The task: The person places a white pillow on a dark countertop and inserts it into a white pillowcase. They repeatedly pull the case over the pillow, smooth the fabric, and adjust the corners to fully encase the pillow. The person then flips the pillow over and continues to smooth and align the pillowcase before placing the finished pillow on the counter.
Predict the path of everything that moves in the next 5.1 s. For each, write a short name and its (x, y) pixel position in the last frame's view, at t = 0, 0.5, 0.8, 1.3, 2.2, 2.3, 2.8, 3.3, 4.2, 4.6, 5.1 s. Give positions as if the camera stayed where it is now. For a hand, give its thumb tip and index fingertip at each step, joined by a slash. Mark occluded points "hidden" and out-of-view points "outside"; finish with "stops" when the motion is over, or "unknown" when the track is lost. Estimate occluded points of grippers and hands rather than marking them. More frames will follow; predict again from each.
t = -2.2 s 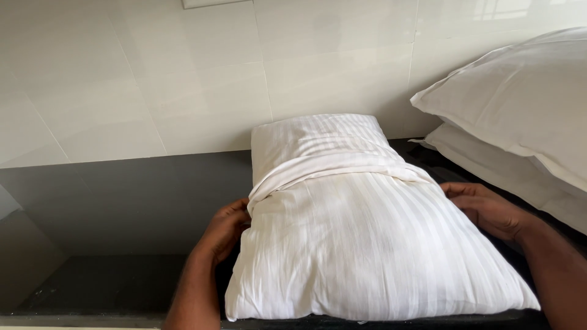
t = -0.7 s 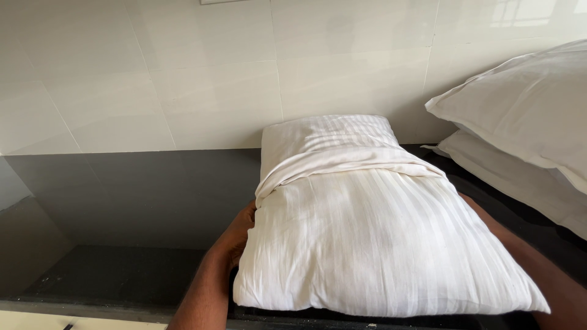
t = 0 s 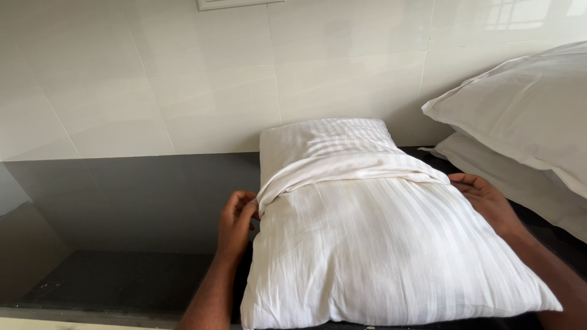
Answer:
white striped pillow: (371, 240) (361, 238) (358, 244) (359, 241) (363, 236) (361, 238) (360, 235) (359, 235) (356, 234) stops
white striped pillowcase: (335, 154) (337, 148) (339, 150) (338, 142) (335, 134) (333, 134) (333, 140) stops
left hand: (256, 203)/(256, 197) (288, 188)/(276, 169) (296, 176)/(288, 166) (289, 147)/(288, 142) (336, 170)/(330, 150) (333, 168)/(327, 153) (287, 178)/(277, 203) (292, 179)/(256, 159) (277, 177)/(274, 209) (286, 179)/(271, 195) (264, 177)/(260, 196)
right hand: (458, 194)/(452, 180) (361, 225)/(345, 193) (335, 246)/(313, 203) (333, 235)/(316, 224) (357, 169)/(361, 151) (362, 165)/(365, 155) (397, 163)/(415, 178) (399, 167)/(409, 166) (410, 171)/(427, 187) (409, 172)/(421, 187) (412, 172)/(433, 178)

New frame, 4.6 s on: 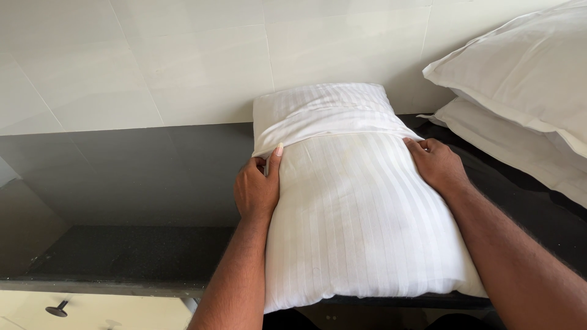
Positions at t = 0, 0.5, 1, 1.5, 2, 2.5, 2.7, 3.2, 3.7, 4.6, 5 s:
white striped pillow: (353, 204) (351, 202) (351, 202) (352, 204) (352, 205) (358, 227) (356, 229) (349, 222) (357, 218) stops
white striped pillowcase: (326, 111) (327, 110) (327, 111) (328, 109) (329, 111) (335, 129) (335, 126) (327, 122) (332, 120) (341, 116) (338, 124)
left hand: (281, 150)/(266, 168) (258, 149)/(254, 169) (264, 151)/(267, 184) (276, 151)/(270, 154) (273, 153)/(267, 159) (267, 172)/(242, 174) (302, 153)/(294, 128) (302, 136)/(302, 134) (262, 169)/(259, 149) (259, 152)/(266, 156) (254, 150)/(262, 156)
right hand: (406, 140)/(418, 157) (410, 140)/(431, 146) (411, 143)/(423, 163) (411, 140)/(426, 130) (411, 144)/(423, 150) (423, 161)/(453, 174) (369, 166)/(383, 131) (338, 128)/(340, 129) (398, 141)/(405, 133) (439, 149)/(429, 143) (431, 142)/(416, 148)

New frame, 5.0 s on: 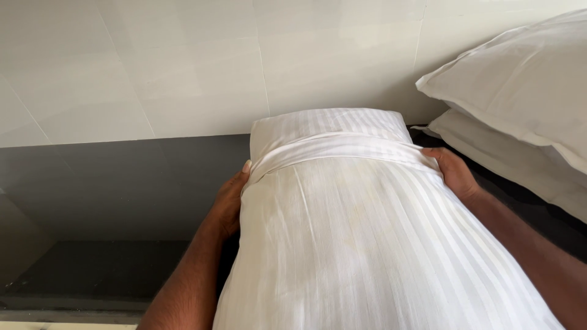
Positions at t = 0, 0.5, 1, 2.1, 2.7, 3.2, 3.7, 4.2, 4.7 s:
white striped pillow: (360, 234) (360, 240) (357, 236) (361, 236) (366, 236) (364, 241) (371, 252) (362, 240) (361, 236)
white striped pillowcase: (334, 137) (337, 142) (338, 139) (336, 136) (340, 133) (334, 138) (337, 148) (332, 129) (331, 127)
left hand: (249, 165)/(257, 171) (251, 194)/(246, 184) (256, 205)/(256, 192) (270, 213)/(255, 185) (268, 206)/(264, 185) (247, 201)/(249, 186) (248, 183)/(241, 185) (329, 144)/(318, 150) (329, 144)/(320, 160)
right hand: (428, 154)/(414, 159) (443, 195)/(440, 196) (437, 200)/(444, 185) (425, 192)/(423, 185) (427, 185)/(421, 187) (428, 180)/(432, 167) (446, 157)/(439, 153) (352, 145)/(362, 145) (349, 144)/(363, 156)

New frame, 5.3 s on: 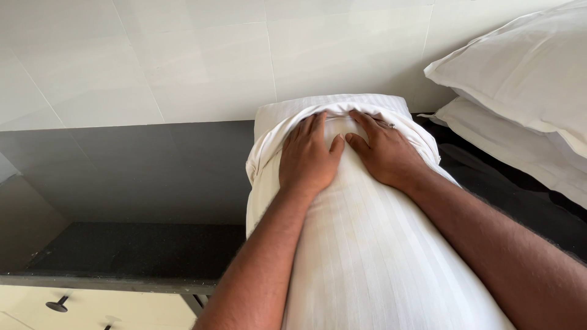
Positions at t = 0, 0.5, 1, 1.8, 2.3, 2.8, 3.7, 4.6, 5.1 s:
white striped pillow: (362, 225) (362, 224) (366, 229) (365, 229) (365, 224) (364, 226) (354, 210) (354, 203) (349, 205)
white striped pillowcase: (337, 106) (338, 116) (341, 116) (337, 114) (336, 113) (338, 116) (336, 118) (339, 112) (334, 114)
left hand: (341, 136)/(323, 108) (289, 136)/(288, 164) (298, 136)/(285, 149) (310, 140)/(296, 139) (297, 140)/(280, 144) (282, 149)/(267, 166) (270, 159)/(251, 178) (286, 146)/(259, 134) (304, 137)/(270, 135)
right hand: (351, 135)/(355, 116) (381, 138)/(397, 150) (384, 137)/(400, 144) (370, 138)/(371, 131) (375, 138)/(381, 126) (391, 140)/(413, 153) (403, 147)/(422, 168) (408, 156)/(423, 159) (370, 134)/(384, 99)

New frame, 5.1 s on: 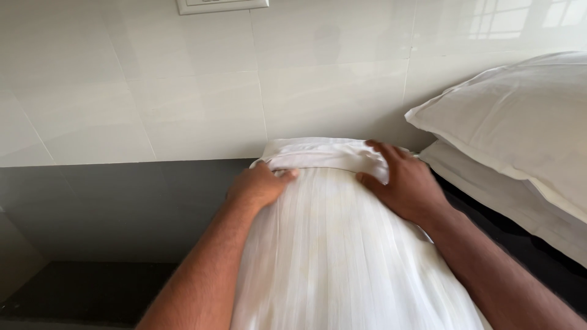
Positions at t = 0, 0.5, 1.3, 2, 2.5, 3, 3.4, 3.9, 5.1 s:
white striped pillow: (339, 240) (329, 234) (304, 223) (275, 218) (270, 192) (270, 189) (272, 187) (274, 185) (269, 186)
white striped pillowcase: (326, 153) (336, 151) (399, 172) (418, 192) (407, 195) (404, 178) (402, 173) (404, 172) (396, 170)
left hand: (297, 173)/(265, 170) (286, 210)/(266, 175) (266, 195)/(250, 183) (306, 175)/(286, 162) (292, 225)/(288, 182) (330, 236)/(332, 193) (342, 221)/(339, 190) (348, 221)/(348, 189) (326, 207)/(337, 182)
right hand: (358, 173)/(371, 141) (353, 177)/(364, 157) (339, 181)/(358, 173) (328, 186)/(352, 174) (319, 202)/(342, 165) (353, 194)/(349, 164) (351, 207)/(367, 196) (354, 213)/(374, 187) (369, 200)/(397, 208)

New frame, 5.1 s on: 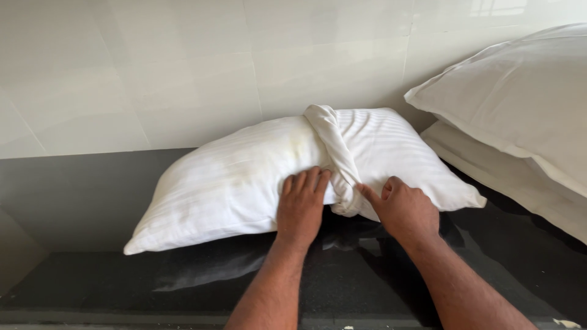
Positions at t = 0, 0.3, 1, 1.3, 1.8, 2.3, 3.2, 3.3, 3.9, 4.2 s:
white striped pillowcase: (383, 158) (372, 155) stops
left hand: (315, 197)/(325, 172) (306, 194)/(312, 179) (314, 205)/(326, 173) (313, 203)/(322, 173) (313, 207)/(322, 174) (313, 206)/(324, 173) (313, 205)/(323, 173) (314, 206)/(324, 173) (311, 199)/(309, 173) (306, 200)/(310, 173)
right hand: (357, 189)/(386, 196) (346, 201)/(370, 188) (328, 207)/(355, 177) (367, 177)/(378, 172) (368, 165)/(366, 175) (368, 172)/(370, 184) (373, 176)/(372, 187) (361, 184)/(363, 202) (318, 207)/(355, 180) (336, 207)/(356, 179)

